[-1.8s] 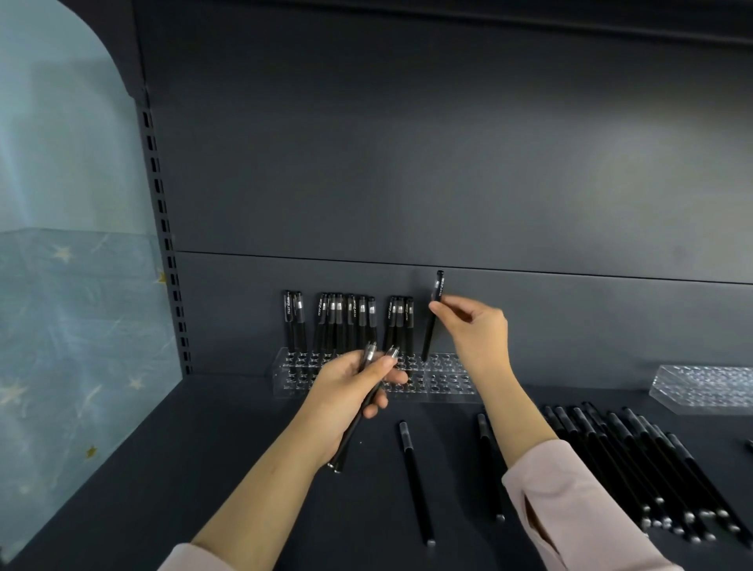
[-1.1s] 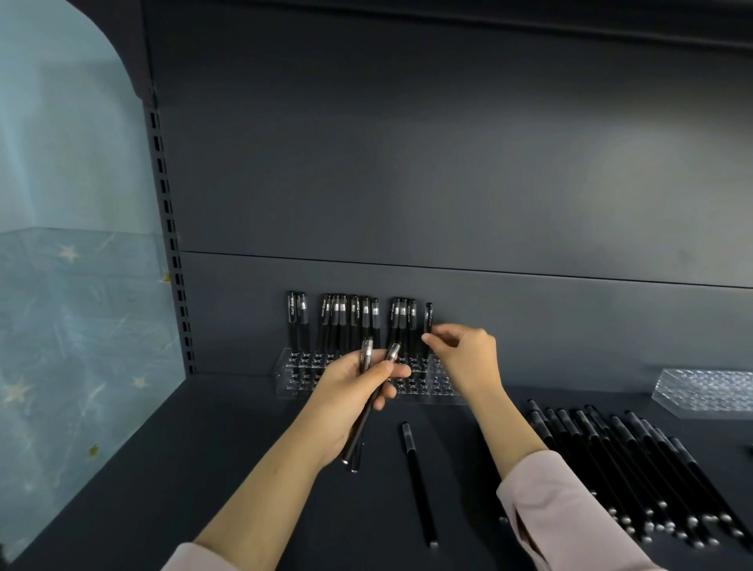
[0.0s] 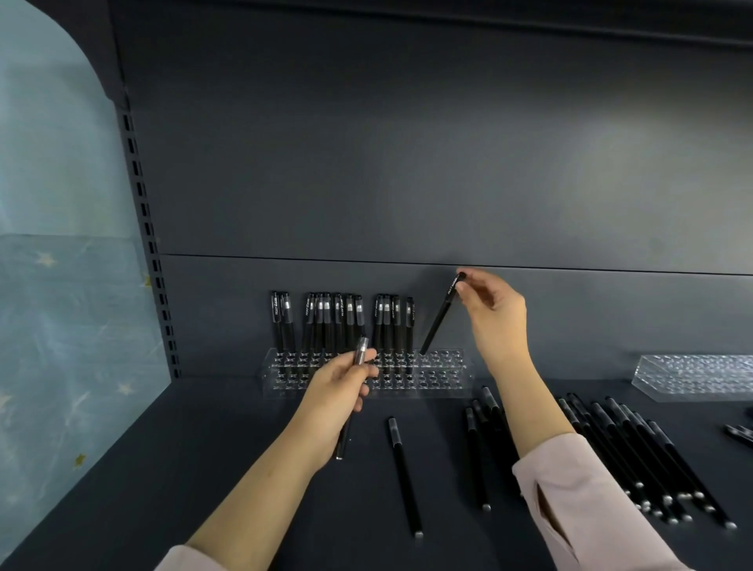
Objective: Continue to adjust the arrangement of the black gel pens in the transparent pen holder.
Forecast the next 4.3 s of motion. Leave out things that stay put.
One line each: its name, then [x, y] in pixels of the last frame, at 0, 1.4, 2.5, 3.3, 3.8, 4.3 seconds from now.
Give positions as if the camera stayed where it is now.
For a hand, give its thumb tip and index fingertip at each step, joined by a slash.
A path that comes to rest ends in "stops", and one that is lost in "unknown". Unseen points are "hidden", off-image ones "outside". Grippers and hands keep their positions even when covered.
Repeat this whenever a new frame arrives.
black gel pen: [441, 313] [410, 329] [423, 327] stops
black gel pen: [351, 398] [360, 374] [368, 373] [456, 316] [451, 313] [433, 327]
left hand: [363, 364]/[377, 349] [366, 366]/[369, 360] [371, 366]/[375, 360] [398, 393]/[390, 347] stops
right hand: [460, 285]/[458, 271] [411, 345]/[414, 336] [433, 322]/[431, 323] [474, 305]/[472, 290] [465, 295]/[464, 276] [442, 316]/[432, 294]

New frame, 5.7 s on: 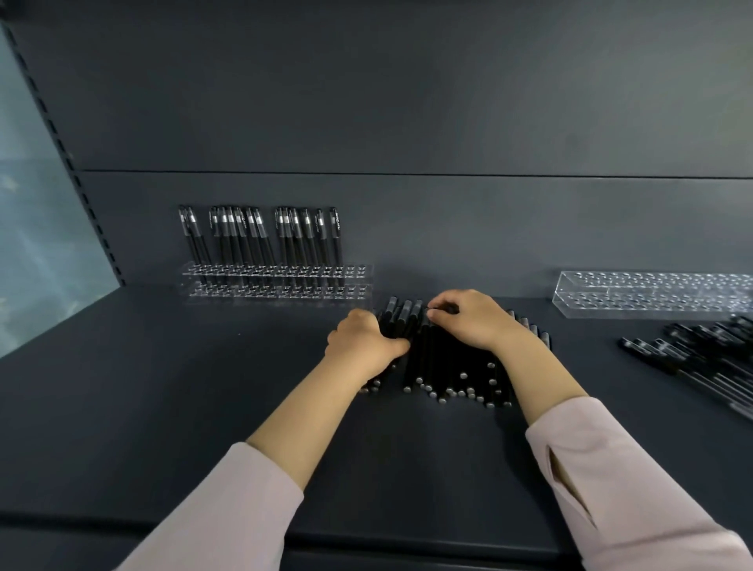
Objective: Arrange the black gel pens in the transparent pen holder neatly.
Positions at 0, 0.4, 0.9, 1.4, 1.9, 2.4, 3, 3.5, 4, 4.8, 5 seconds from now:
bunch of black gel pens: [385, 345] [382, 342] [328, 301] [270, 270] [273, 272] [276, 271] [270, 268] [273, 273] [276, 274] [186, 263] [137, 260]
black gel pen: hidden hidden [347, 304] [350, 216] [349, 221] [350, 238] stops
black gel pen: hidden hidden hidden hidden hidden [290, 282] [306, 260] [359, 221] [352, 237] stops
black gel pen: hidden hidden hidden hidden hidden hidden hidden hidden hidden [249, 229] [206, 209]
left hand: [411, 338]/[368, 325] [402, 332]/[376, 330] [349, 287]/[356, 296] [283, 250]/[294, 253] [288, 258]/[298, 253] [291, 257]/[299, 258] [289, 255]/[300, 258] [289, 260]/[299, 260] [292, 265]/[302, 267] [204, 239]/[226, 236] [151, 239]/[173, 232]
right hand: [426, 310]/[425, 307] [428, 308]/[427, 306] [377, 260]/[373, 265] [373, 189]/[377, 172] [358, 196]/[352, 176] [351, 224]/[345, 203] [330, 216]/[324, 216] [382, 194]/[376, 180] [361, 220]/[357, 201] [250, 191]/[264, 176] [219, 181]/[230, 162]

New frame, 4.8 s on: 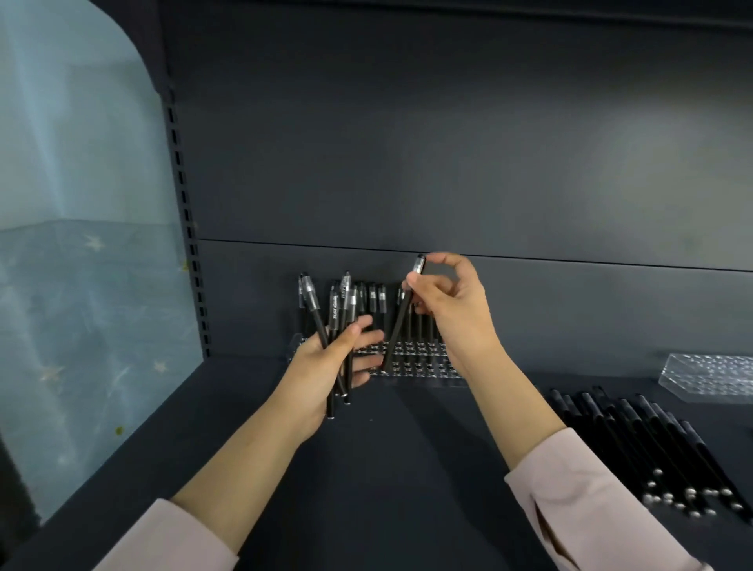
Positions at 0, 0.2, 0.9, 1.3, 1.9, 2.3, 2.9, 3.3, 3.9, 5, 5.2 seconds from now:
bunch of black gel pens: [333, 345] [271, 338] [244, 336] [250, 337] [260, 340] [238, 339] [247, 335] [254, 336] [258, 352] [261, 348] [262, 344]
black gel pen: [404, 312] [363, 290] [299, 299] [304, 308] stops
black gel pen: hidden hidden [261, 329] [266, 332] [289, 331] [317, 301] [313, 309] stops
black gel pen: hidden hidden hidden hidden hidden hidden [268, 308] [279, 312] [328, 307] [327, 311] [324, 312]
left hand: [359, 322]/[372, 316] [293, 318]/[307, 309] [256, 318]/[269, 319] [264, 322]/[275, 319] [281, 329]/[292, 324] [252, 315]/[267, 319] [261, 317]/[276, 311] [268, 318]/[278, 323] [279, 326]/[290, 336] [271, 334]/[278, 337] [272, 326]/[283, 331]
right hand: [411, 275]/[423, 260] [382, 264]/[396, 247] [309, 287]/[307, 261] [306, 304]/[305, 275] [306, 295]/[311, 278] [335, 283]/[335, 263] [321, 303]/[320, 269] [324, 309]/[318, 275] [348, 280]/[361, 267] [323, 308]/[332, 276] [323, 301]/[332, 272]

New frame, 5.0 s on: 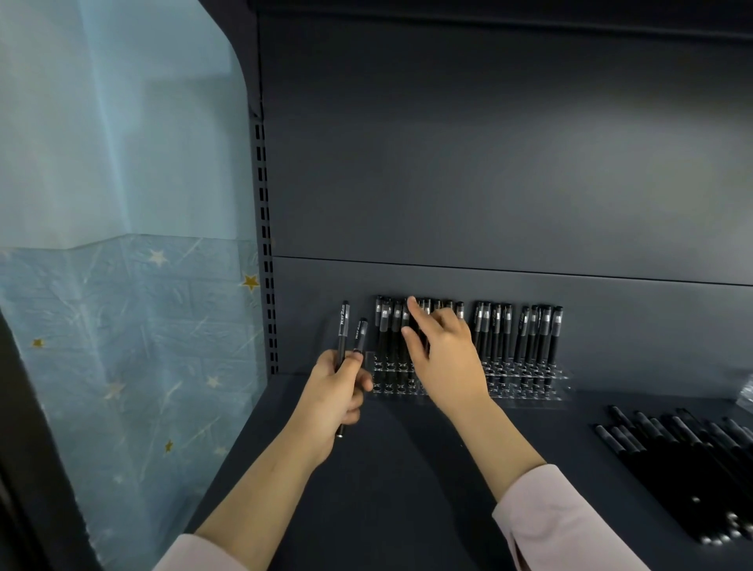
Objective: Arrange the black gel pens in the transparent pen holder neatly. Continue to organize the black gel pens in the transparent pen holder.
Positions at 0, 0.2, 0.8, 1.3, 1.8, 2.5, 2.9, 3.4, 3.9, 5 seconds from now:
black gel pen: [352, 374] [357, 368] [382, 360] [441, 326] [417, 331] [414, 332] [414, 332] [414, 332] [414, 332] hidden
black gel pen: hidden hidden hidden [355, 350] [375, 344] [467, 321] [447, 326] [426, 332] [432, 338] hidden
bunch of black gel pens: hidden hidden hidden hidden hidden hidden hidden hidden [680, 470] [717, 472]
left hand: [356, 355]/[361, 357] [359, 347]/[368, 352] [377, 348]/[386, 360] [352, 343]/[367, 345] [369, 355]/[378, 345] [410, 402]/[406, 354] [407, 399]/[405, 356] [407, 397]/[405, 356] [475, 379]/[466, 347] [689, 453]/[596, 423]
right hand: [408, 327]/[413, 295] [411, 321]/[415, 291] [401, 320]/[409, 307] [459, 303]/[463, 288] [421, 324]/[419, 298] [477, 301]/[502, 279] [445, 320]/[456, 293] [433, 331]/[435, 297] [500, 334]/[496, 305] [681, 405]/[666, 409]

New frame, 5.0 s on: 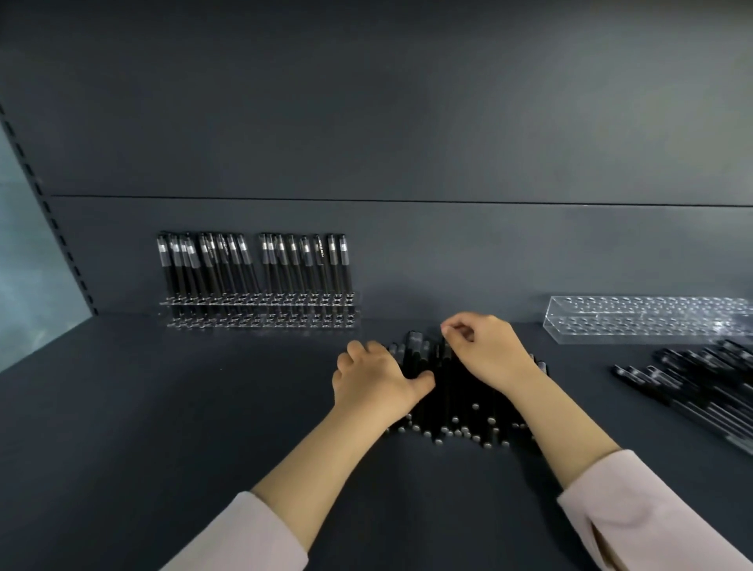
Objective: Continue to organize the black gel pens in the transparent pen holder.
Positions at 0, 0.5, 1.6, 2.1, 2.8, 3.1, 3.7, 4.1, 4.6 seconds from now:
bunch of black gel pens: [406, 379] [395, 373] [324, 361] [134, 302] [85, 296] [90, 292] [87, 297] [103, 307] [95, 301]
black gel pen: hidden hidden [374, 349] [244, 270] [194, 248] [203, 261] [205, 262] [206, 263] hidden
black gel pen: hidden hidden hidden hidden hidden [167, 276] [198, 277] [241, 253] [230, 258]
left hand: [431, 368]/[372, 346] [411, 377]/[371, 351] [382, 354]/[355, 343] [218, 284]/[227, 290] [160, 279]/[173, 273] [166, 280]/[181, 279] [177, 284]/[188, 279] [177, 294]/[188, 290] [171, 286]/[184, 278]
right hand: [447, 325]/[439, 331] [450, 327]/[440, 335] [410, 315]/[412, 308] [268, 239]/[287, 216] [222, 237]/[216, 203] [230, 260]/[214, 232] [205, 242]/[219, 217] [251, 230]/[259, 220] [227, 243]/[236, 236]

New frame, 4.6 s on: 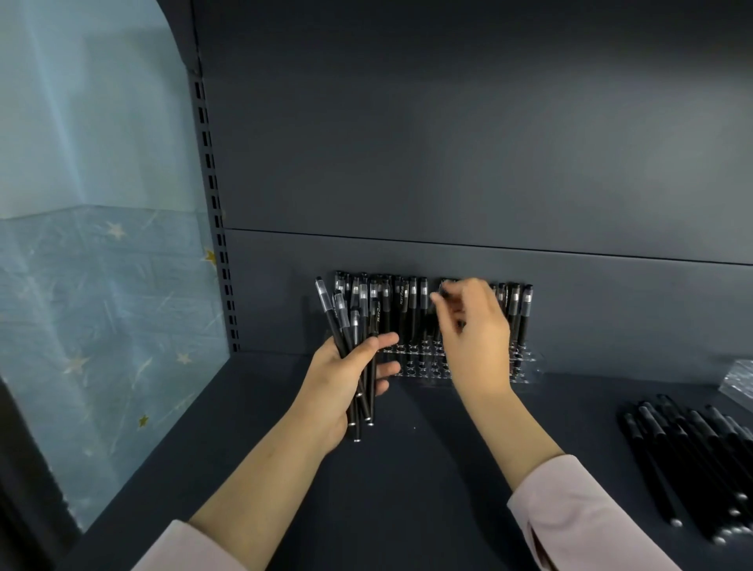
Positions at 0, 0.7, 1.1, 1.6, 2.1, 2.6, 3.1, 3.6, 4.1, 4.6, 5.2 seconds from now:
bunch of black gel pens: [354, 359] [363, 359] [355, 361] [356, 357] [358, 352] [366, 357] [366, 360] [372, 355] [377, 360] [366, 357] [376, 352]
black gel pen: hidden [387, 347] [457, 302] [454, 308] [436, 314] hidden hidden hidden hidden hidden hidden
black gel pen: hidden hidden hidden hidden [377, 331] [432, 313] [471, 303] [448, 313] hidden hidden hidden
black gel pen: hidden hidden hidden hidden hidden hidden hidden [385, 352] [399, 348] [476, 303] [473, 311]
left hand: [375, 335]/[379, 326] [391, 334]/[394, 325] [382, 336]/[386, 338] [376, 338]/[380, 337] [379, 330]/[382, 333] [393, 338]/[399, 342] [382, 346]/[387, 345] [387, 342]/[396, 342] [401, 346]/[408, 345] [384, 340]/[391, 341] [384, 346]/[389, 345]
right hand: [438, 293]/[444, 285] [398, 310]/[399, 295] [492, 282]/[508, 271] [472, 290]/[480, 269] [441, 302]/[444, 273] [463, 283]/[469, 260] [488, 287]/[495, 265] [452, 304]/[453, 275] [405, 311]/[418, 297] [508, 282]/[522, 269] [480, 298]/[476, 272]

